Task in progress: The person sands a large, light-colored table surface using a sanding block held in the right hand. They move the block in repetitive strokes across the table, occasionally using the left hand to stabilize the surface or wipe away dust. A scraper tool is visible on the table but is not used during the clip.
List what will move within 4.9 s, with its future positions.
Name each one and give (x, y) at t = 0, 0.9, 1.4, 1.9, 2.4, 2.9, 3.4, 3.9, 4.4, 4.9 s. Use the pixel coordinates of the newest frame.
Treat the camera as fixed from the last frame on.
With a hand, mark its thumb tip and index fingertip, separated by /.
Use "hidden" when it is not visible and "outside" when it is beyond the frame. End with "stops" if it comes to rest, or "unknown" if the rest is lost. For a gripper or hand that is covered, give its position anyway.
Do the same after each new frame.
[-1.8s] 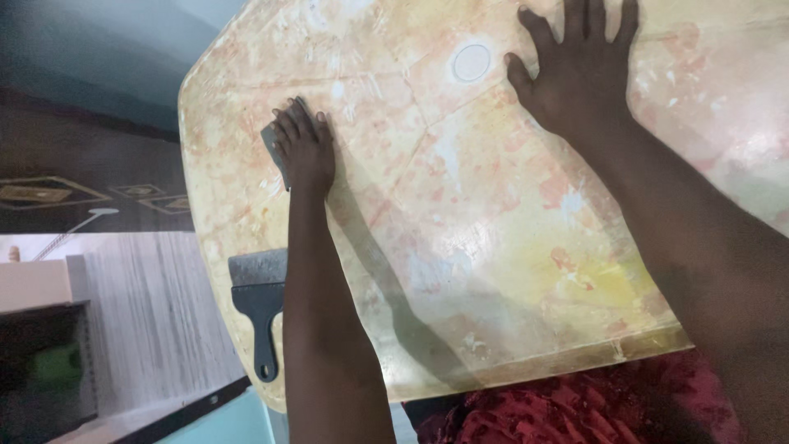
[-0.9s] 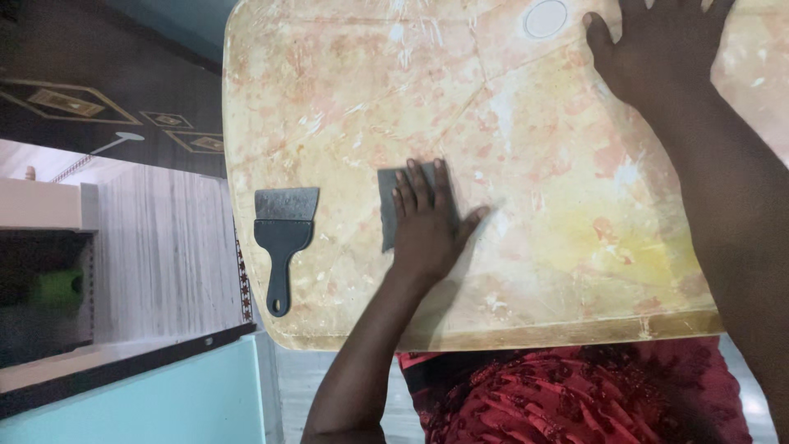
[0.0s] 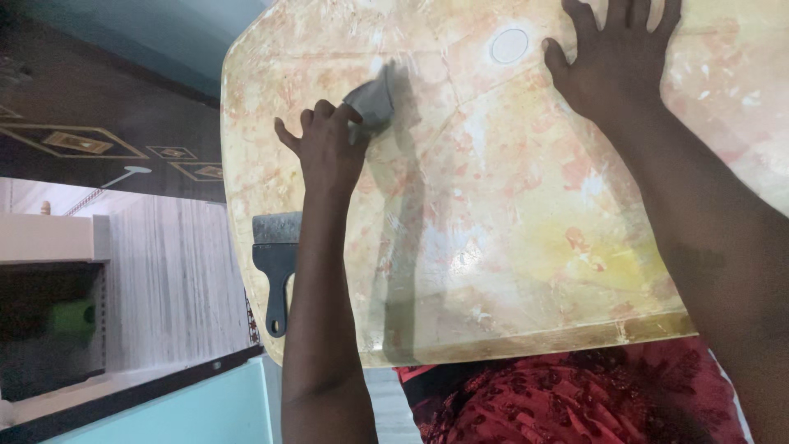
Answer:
folded gray sandpaper: (371, 104) (422, 162) (475, 169) (434, 36) (411, 194) (356, 151) (325, 115) (364, 146) (531, 201) (588, 125)
left hand: (361, 125)/(352, 115) (481, 183)/(432, 130) (531, 191)/(491, 131) (474, 51)/(439, 10) (450, 206)/(415, 163) (391, 153)/(352, 127) (352, 111)/(318, 97) (403, 143)/(360, 121) (552, 190)/(513, 144) (432, 123)/(401, 103)

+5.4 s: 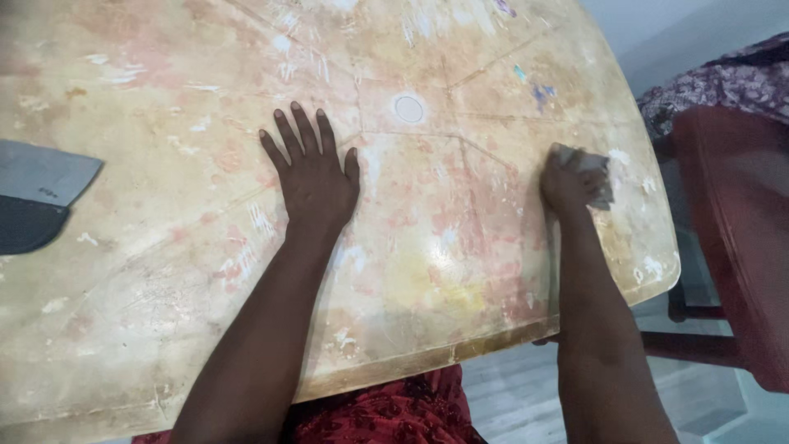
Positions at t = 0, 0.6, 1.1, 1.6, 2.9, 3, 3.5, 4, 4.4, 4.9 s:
folded gray sandpaper: (582, 175) (365, 46) (581, 88) (639, 184) (591, 224) (626, 231) (400, 135) (480, 117) (365, 118) (488, 121)
right hand: (553, 148)/(584, 149) (347, 58)/(348, 26) (560, 84)/(568, 65) (623, 166)/(637, 155) (567, 229)/(590, 208) (600, 215)/(627, 209) (384, 156)/(394, 120) (464, 113)/(481, 95) (374, 149)/(371, 124) (450, 115)/(473, 114)

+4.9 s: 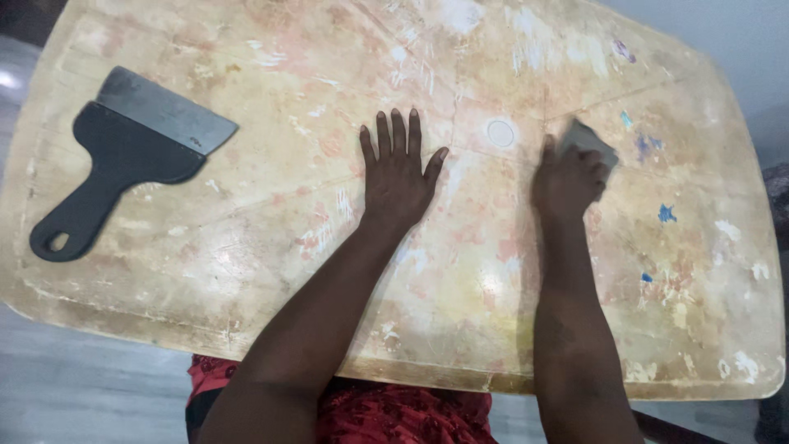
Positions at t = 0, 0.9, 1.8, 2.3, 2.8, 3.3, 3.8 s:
folded gray sandpaper: (584, 157) (424, 148) (405, 232) (446, 54) outside outside (317, 46)
left hand: (444, 152)/(412, 109) (447, 166)/(435, 123) (443, 290)/(420, 217) (477, 90)/(462, 46) outside outside (378, 82)/(334, 40)
right hand: (545, 143)/(569, 147) (460, 168)/(460, 143) (489, 155)/(502, 127) (489, 145)/(504, 119) (486, 140)/(501, 115) (489, 141)/(505, 114) (495, 150)/(510, 128)

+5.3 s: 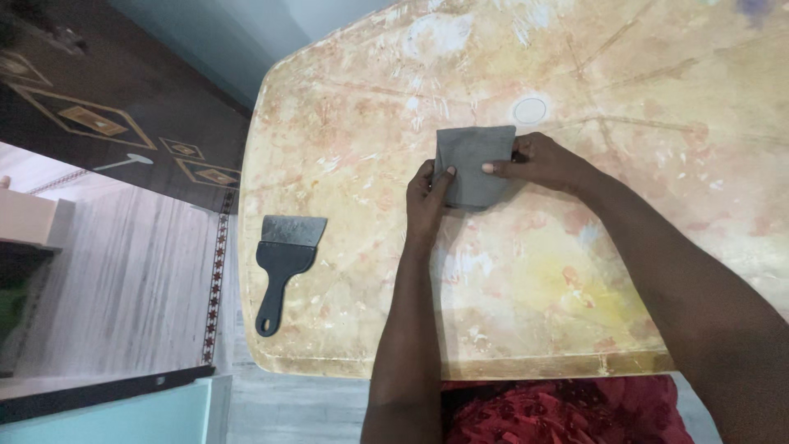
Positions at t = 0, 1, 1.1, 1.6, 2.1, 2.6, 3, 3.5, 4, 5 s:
folded gray sandpaper: (473, 165) (550, 145) (513, 191) outside (492, 259) outside (455, 119) outside outside outside
left hand: (450, 169)/(454, 166) (443, 165)/(439, 154) (440, 162)/(437, 155) (461, 174)/(452, 159) (448, 162)/(445, 158) (464, 170)/(451, 153) (464, 166)/(422, 143) (469, 151)/(435, 129) (471, 152)/(437, 129) (477, 157)/(446, 135)
right hand: (488, 171)/(489, 159) (546, 165)/(527, 135) (517, 218)/(493, 185) outside (504, 284)/(476, 243) outside (490, 133)/(464, 121) outside outside (784, 205)/outside

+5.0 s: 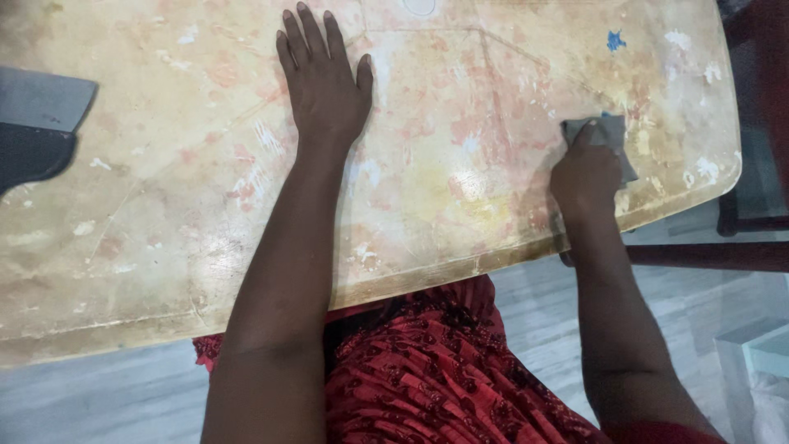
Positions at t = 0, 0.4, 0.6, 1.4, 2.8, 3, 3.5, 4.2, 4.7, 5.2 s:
folded gray sandpaper: (598, 148) (436, 173) (404, 187) (431, 45) (367, 118) (352, 108) (331, 53) (355, 242) (289, 47) (334, 195)
left hand: (366, 57)/(324, 14) (361, 60)/(318, 16) (360, 62)/(317, 18) (343, 52)/(299, 13) (373, 68)/(345, 33) (410, 109)/(350, 42) (390, 76)/(358, 3) (414, 267)/(378, 192) (352, 53)/outside (383, 210)/(350, 143)
right hand: (573, 154)/(595, 123) (435, 212)/(421, 163) (415, 224)/(377, 176) (431, 84)/(417, 40) (415, 16)/outside (412, 18)/outside (415, 23)/outside (433, 22)/outside (433, 27)/outside (432, 21)/outside

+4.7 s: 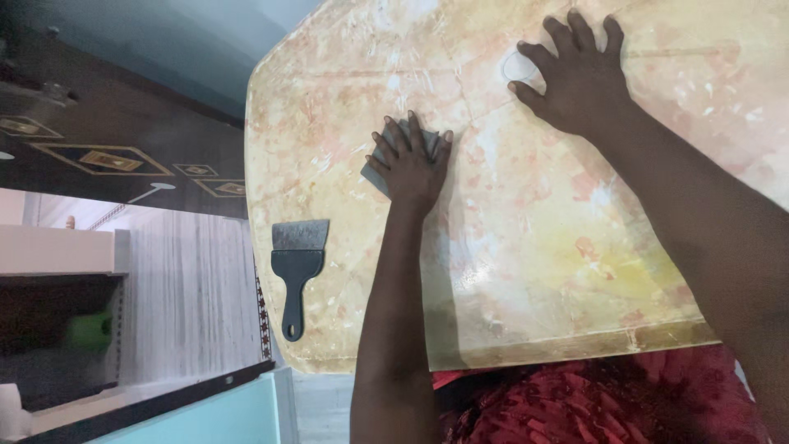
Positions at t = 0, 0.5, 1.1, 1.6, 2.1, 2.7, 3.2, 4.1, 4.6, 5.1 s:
folded gray sandpaper: (404, 160) (447, 266) (527, 229) (455, 125) (459, 129) (484, 110) (678, 26) outside outside outside
left hand: (451, 143)/(411, 113) (495, 271)/(455, 220) (584, 240)/(546, 179) (457, 167)/(455, 128) (424, 157)/(416, 136) (422, 155)/(406, 133) (423, 150)/(399, 136) (426, 155)/(391, 131) (419, 153)/(379, 134) (421, 148)/(388, 132)
right hand: (517, 88)/(527, 46) (510, 87)/(523, 49) (511, 90)/(526, 54) (520, 84)/(526, 47) (443, 177)/(429, 137) (469, 153)/(469, 106) (613, 38)/(649, 5) (568, 31)/outside outside outside

